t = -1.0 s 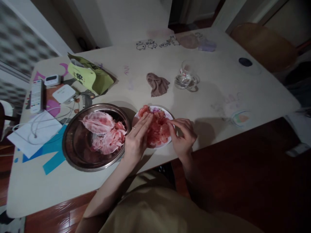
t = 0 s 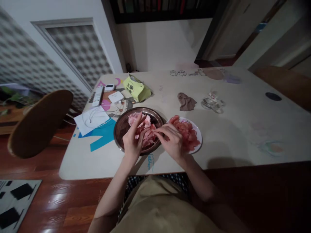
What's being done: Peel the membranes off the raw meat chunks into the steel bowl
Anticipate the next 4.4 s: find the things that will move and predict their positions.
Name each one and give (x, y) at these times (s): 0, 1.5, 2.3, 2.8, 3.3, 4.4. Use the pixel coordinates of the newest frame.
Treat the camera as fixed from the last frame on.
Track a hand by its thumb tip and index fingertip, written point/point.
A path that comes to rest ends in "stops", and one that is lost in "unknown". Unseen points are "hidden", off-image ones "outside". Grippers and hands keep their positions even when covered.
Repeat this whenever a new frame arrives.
left hand: (146, 130)/(141, 114) (189, 131)/(191, 127) (183, 136)/(190, 133) (186, 136)/(191, 134) (188, 136)/(193, 131) (184, 138)/(192, 130)
right hand: (157, 132)/(153, 133) (196, 132)/(195, 128) (191, 136)/(189, 134) (192, 138)/(195, 133) (194, 135)/(195, 131) (193, 135)/(190, 132)

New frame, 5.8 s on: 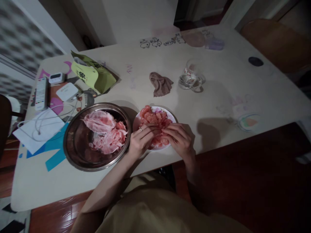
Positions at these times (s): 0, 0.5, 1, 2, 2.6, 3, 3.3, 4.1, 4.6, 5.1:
left hand: (155, 136)/(163, 133) (158, 137)/(165, 128) (159, 137)/(162, 127) (155, 135)/(158, 129) (157, 136)/(157, 130) (157, 136)/(159, 132) (157, 135)/(159, 131) (155, 133)/(158, 124) (157, 134)/(159, 124) (152, 130)/(156, 125)
right hand: (164, 134)/(161, 131) (166, 131)/(167, 128) (163, 133)/(163, 129) (159, 132)/(161, 131) (161, 133)/(162, 131) (166, 131)/(162, 128) (168, 130)/(163, 125) (165, 129)/(163, 122) (162, 129)/(158, 128) (164, 126)/(161, 126)

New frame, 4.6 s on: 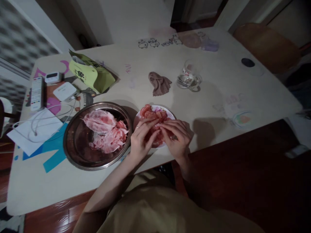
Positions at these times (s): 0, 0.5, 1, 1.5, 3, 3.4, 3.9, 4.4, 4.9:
left hand: (158, 131)/(160, 122) (153, 128)/(157, 123) (155, 132)/(161, 124) (155, 134)/(162, 126) (155, 131)/(158, 123) (157, 135)/(161, 128) (159, 137)/(163, 130) (158, 134)/(161, 128) (158, 133)/(160, 127)
right hand: (163, 126)/(159, 126) (165, 124)/(162, 124) (163, 129)/(159, 128) (163, 131)/(160, 130) (160, 129)/(158, 125) (163, 132)/(159, 131) (163, 132)/(161, 132) (163, 130)/(160, 131) (166, 128)/(163, 129)

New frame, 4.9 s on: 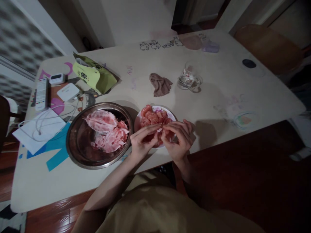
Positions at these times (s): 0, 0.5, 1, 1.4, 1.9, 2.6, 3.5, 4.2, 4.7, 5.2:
small pink meat chunk: (160, 130) (156, 125) (159, 127) (159, 129) (161, 134) (159, 132) (159, 133) (162, 133) (162, 133) (159, 130)
left hand: (158, 133)/(160, 127) (154, 129)/(154, 121) (156, 132)/(159, 125) (155, 137)/(160, 130) (158, 143)/(162, 141) (155, 137)/(157, 134) (153, 135)/(155, 138) (155, 136)/(162, 133) (157, 135)/(161, 133) (156, 132)/(160, 129)
right hand: (166, 129)/(164, 129) (165, 125)/(163, 120) (161, 129)/(158, 127) (161, 132)/(157, 133) (162, 136)/(161, 136) (162, 132)/(160, 133) (162, 133)/(159, 134) (163, 132)/(163, 135) (167, 129)/(166, 132) (170, 126)/(170, 128)

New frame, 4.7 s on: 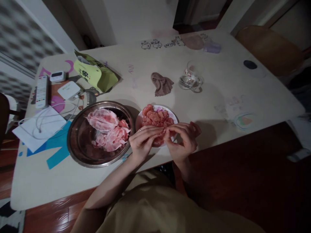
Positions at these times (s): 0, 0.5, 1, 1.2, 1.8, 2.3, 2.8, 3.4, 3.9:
left hand: (158, 135)/(163, 133) (157, 132)/(162, 128) (161, 133)/(164, 125) (160, 133)/(163, 125) (159, 133)/(163, 128) (159, 133)/(162, 130) (161, 133)/(161, 132) (162, 134)/(162, 131) (161, 147)/(165, 143)
right hand: (168, 128)/(168, 131) (172, 126)/(172, 128) (170, 126)/(168, 126) (167, 127)/(165, 128) (168, 128)/(166, 128) (164, 130)/(160, 128) (168, 129)/(165, 129) (183, 121)/(181, 123) (177, 125)/(175, 126)

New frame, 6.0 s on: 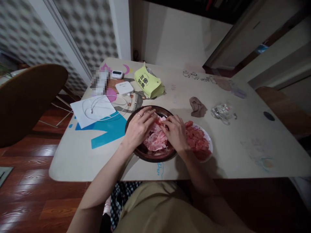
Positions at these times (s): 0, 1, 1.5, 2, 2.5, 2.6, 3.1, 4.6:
large pink piece with white membrane: (156, 122) (157, 122) (156, 126) (157, 127) (155, 128) (155, 128) (155, 130) (158, 126)
left hand: (154, 123)/(160, 116) (156, 124)/(161, 117) (155, 127)/(161, 118) (156, 126)/(157, 123) (154, 128)/(157, 124) (154, 128)/(157, 124) (154, 129)/(159, 124) (157, 132)/(163, 123)
right hand: (161, 124)/(160, 124) (162, 124)/(157, 123) (159, 130)/(154, 129) (162, 128)/(159, 128) (161, 129)/(159, 127) (159, 130)/(158, 126) (161, 132)/(155, 133) (167, 137)/(167, 131)

